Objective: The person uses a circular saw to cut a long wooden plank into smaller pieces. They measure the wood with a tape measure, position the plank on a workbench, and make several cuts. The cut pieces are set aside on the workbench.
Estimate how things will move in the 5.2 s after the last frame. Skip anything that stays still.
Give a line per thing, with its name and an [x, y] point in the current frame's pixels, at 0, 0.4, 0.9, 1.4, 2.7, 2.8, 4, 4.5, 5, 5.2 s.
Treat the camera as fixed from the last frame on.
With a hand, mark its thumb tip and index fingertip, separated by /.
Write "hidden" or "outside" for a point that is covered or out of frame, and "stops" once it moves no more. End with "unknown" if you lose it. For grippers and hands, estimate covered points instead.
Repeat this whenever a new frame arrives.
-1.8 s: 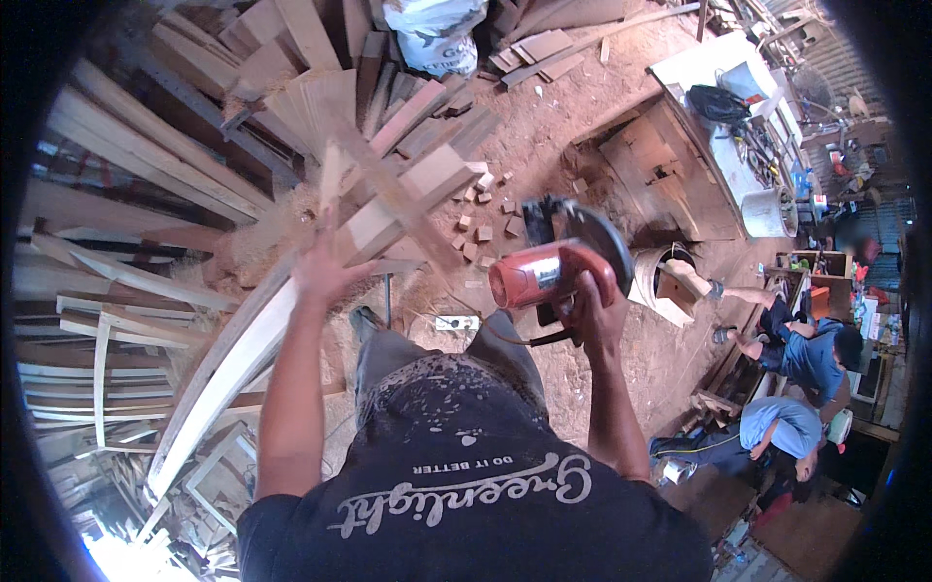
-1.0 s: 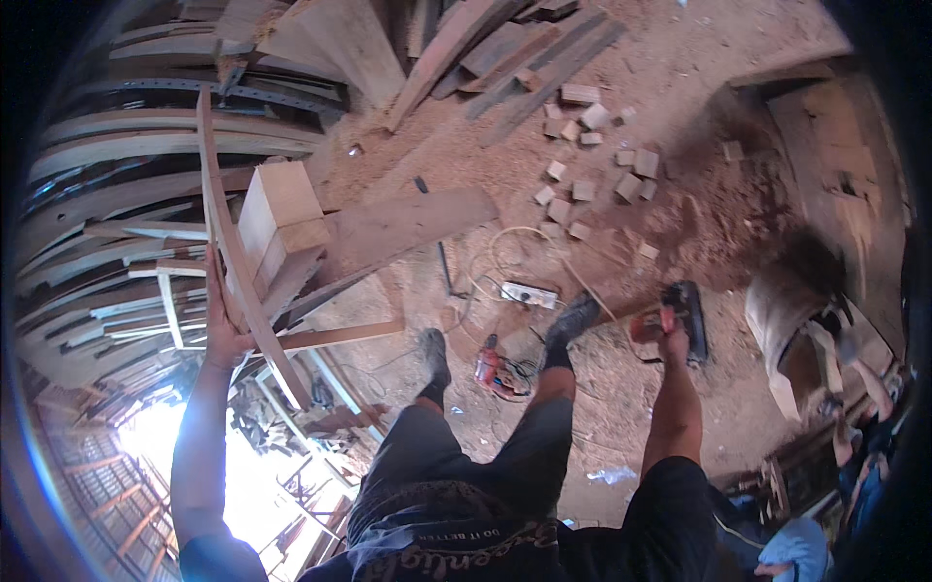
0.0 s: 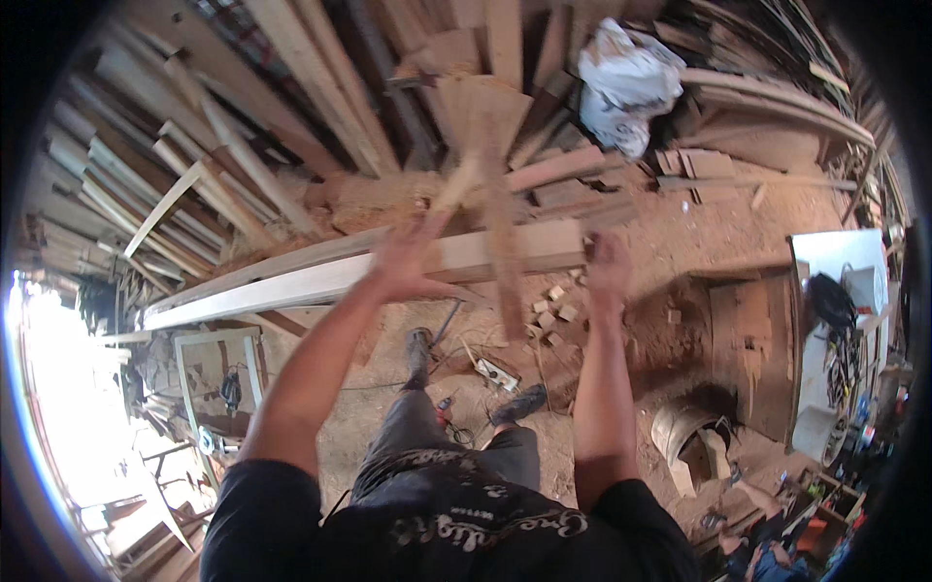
wooden T-shaped guide: [498, 215] [499, 201] [442, 179] [369, 205] hidden hidden hidden hidden hidden hidden
long pale wooden plank: [349, 276] [349, 276] [349, 276] [349, 276] [349, 276] [349, 276] [349, 276] [349, 276] [349, 276] [262, 273]
left hand: [453, 293]/[443, 210] [471, 293]/[458, 209] [297, 290]/[285, 257] [297, 303]/[289, 260] [298, 303]/[290, 261] [296, 294]/[290, 252] [297, 430]/[303, 419] [245, 387]/[248, 388] [254, 386]/[257, 375] [247, 383]/[253, 381]
right hand: [600, 233]/[591, 228] [544, 300]/[531, 302] [482, 236]/[470, 242] [348, 202]/[347, 207] [200, 379]/[191, 361] [226, 365]/[223, 349] [329, 406]/[340, 405] [242, 320]/[239, 287] [234, 310]/[236, 276] [248, 309]/[250, 280]

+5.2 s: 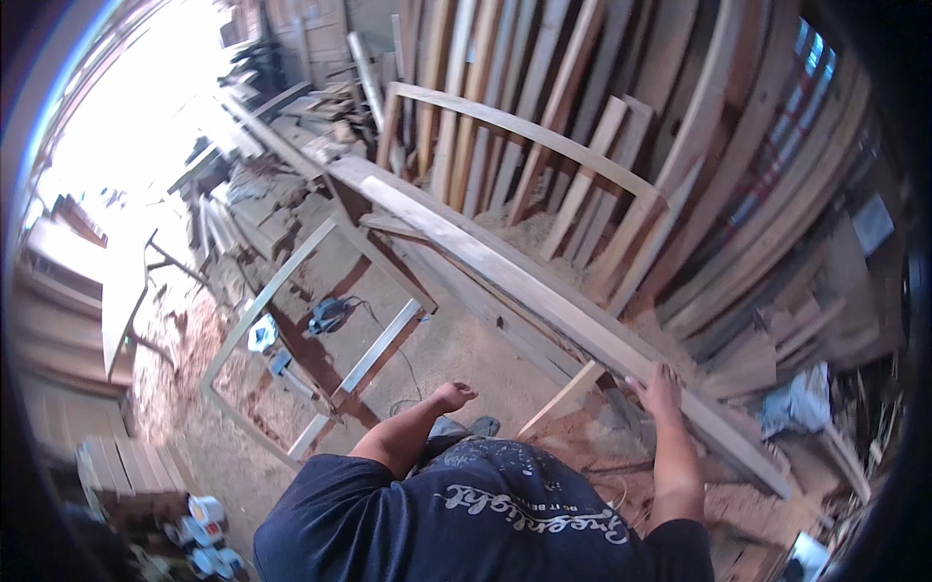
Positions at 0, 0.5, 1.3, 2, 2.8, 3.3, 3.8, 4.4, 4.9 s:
long pale wooden plank: [550, 303] [545, 295] [497, 378] [477, 379] [475, 357] [477, 353] [498, 386] [488, 327] [486, 350]
left hand: [477, 394]/[469, 389] [441, 396]/[439, 406] [387, 239]/[362, 249] [365, 263]/[350, 259] [305, 173]/[337, 182] [290, 166]/[301, 158] [428, 304]/[468, 303] [317, 121]/[344, 123] [316, 146]/[347, 142]
right hand: [631, 381]/[656, 365] [630, 379]/[658, 363] [654, 529]/[679, 505] [657, 540]/[681, 522] [661, 545]/[681, 532] [645, 538]/[670, 524] [593, 507]/[615, 489] [609, 534]/[626, 523] [616, 545]/[637, 535]

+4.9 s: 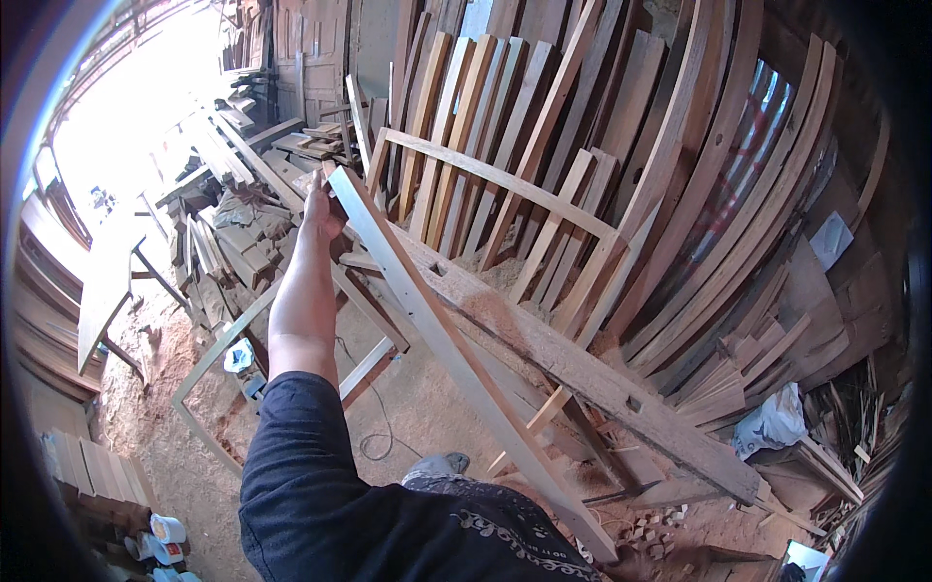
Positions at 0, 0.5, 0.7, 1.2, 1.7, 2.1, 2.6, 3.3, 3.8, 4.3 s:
long pale wooden plank: [459, 364] [452, 351] [449, 348] [453, 353] [439, 297] [492, 253] [597, 255] [675, 400] [629, 416] [606, 437]
left hand: [318, 172]/[345, 172] [322, 145]/[339, 148] [325, 142]/[339, 145] [315, 134]/[327, 137] [380, 248]/[395, 252] [477, 340]/[505, 334] [608, 308]/[599, 294] [626, 336]/[625, 325] [368, 292]/[352, 306] [347, 324]/[389, 312]
right hand: [595, 563]/[616, 552] [585, 556]/[601, 548] [585, 555]/[596, 547] [585, 552]/[603, 549] [536, 505]/[548, 492] [547, 427]/[543, 424] [604, 360]/[589, 339] [749, 430]/[721, 381] [723, 467]/[708, 426] [681, 485]/[680, 444]

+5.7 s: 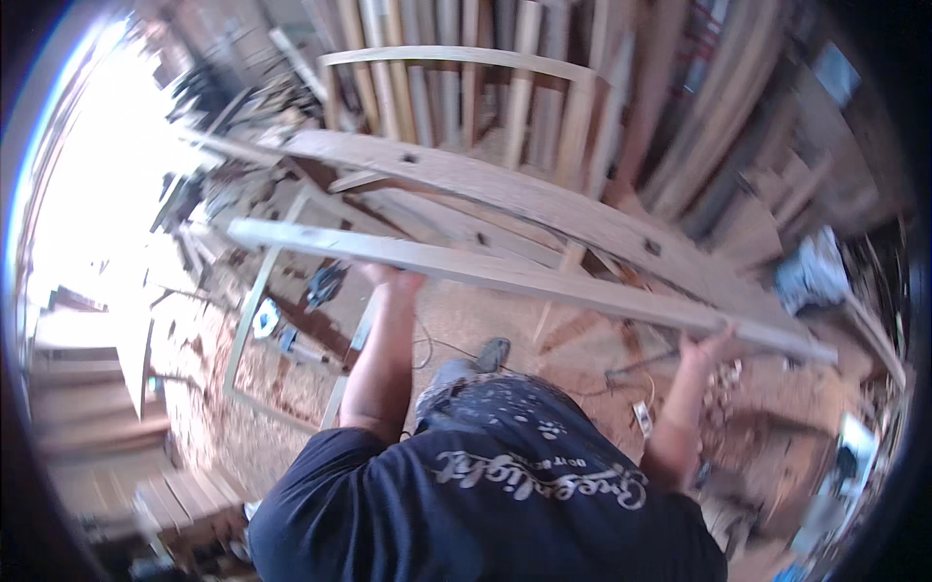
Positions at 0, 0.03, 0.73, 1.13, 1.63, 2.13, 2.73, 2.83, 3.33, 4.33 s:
long pale wooden plank: [517, 279] [512, 274] [487, 280] [608, 299] [622, 304] [614, 310] [646, 322] [646, 324] [622, 336] [413, 349]
left hand: [336, 255]/[373, 222] [337, 255]/[373, 221] [357, 269]/[390, 246] [334, 257]/[370, 237] [347, 268]/[376, 253] [337, 282]/[371, 266] [362, 266]/[391, 258] [368, 264]/[396, 257] [358, 279]/[383, 271] [305, 325]/[330, 307]
right hand: [737, 322]/[723, 323] [737, 322]/[725, 322] [711, 305]/[692, 293] [697, 316]/[672, 298] [700, 320]/[683, 313] [699, 332]/[684, 318] [715, 345]/[695, 327] [718, 346]/[699, 331] [722, 350]/[701, 326] [695, 406]/[681, 380]

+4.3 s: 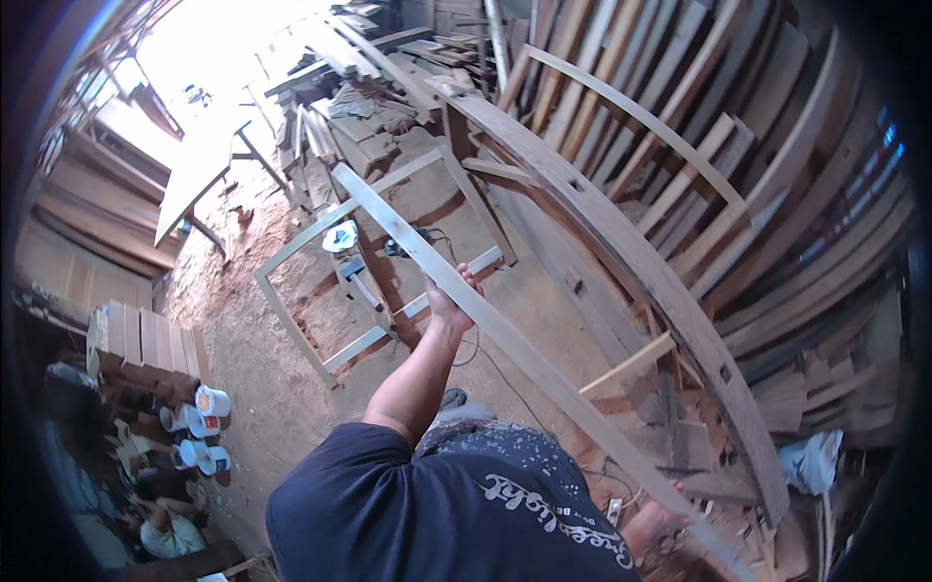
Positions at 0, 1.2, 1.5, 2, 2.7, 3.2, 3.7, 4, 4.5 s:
long pale wooden plank: [517, 349] [423, 348] [416, 382] [421, 445] [437, 488] [417, 484] [388, 465] [374, 441] [376, 454]
left hand: [425, 265]/[462, 265] [355, 274]/[395, 282] [339, 294]/[381, 298] [325, 313]/[355, 318] [305, 284]/[333, 288] [286, 279]/[319, 284] [265, 275]/[304, 276] [263, 279]/[299, 275] [256, 258]/[282, 256]
right hand: [692, 521]/[691, 495] [574, 523]/[561, 511] [553, 552]/[541, 537] [541, 563]/[532, 542] [501, 566]/[498, 549] [478, 559]/[480, 541] [451, 528]/[452, 521] [438, 511]/[436, 502] [446, 522]/[436, 513]

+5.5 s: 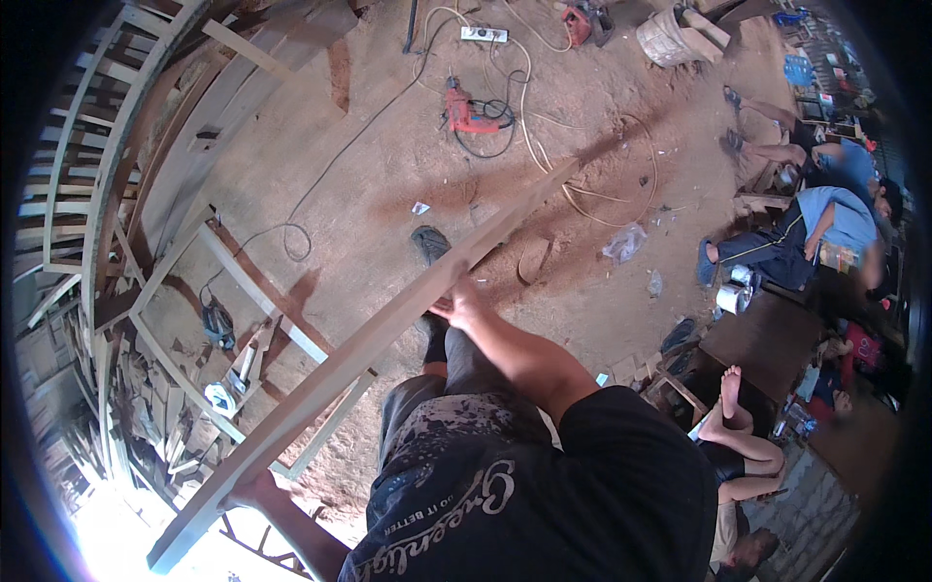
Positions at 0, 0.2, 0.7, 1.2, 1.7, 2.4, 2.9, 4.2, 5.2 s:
long pale wooden plank: [386, 327] [383, 330] [388, 331] [420, 288] [323, 382] [256, 381] [242, 470] [269, 464] [294, 451]
left hand: [220, 487]/[217, 457] [228, 470]/[219, 452] [226, 471]/[228, 455] [227, 421]/[238, 404] [225, 486]/[237, 474] [188, 552]/[185, 550] [205, 539]/[203, 535] [223, 533]/[225, 535] [238, 530]/[226, 517]
right hand: [463, 259]/[443, 272] [430, 260]/[429, 272] [462, 250]/[454, 264] [449, 251]/[445, 261] [420, 290]/[411, 266] [432, 263]/[435, 254] [376, 267]/[384, 267] [430, 230]/[415, 247] [489, 242]/[451, 265]

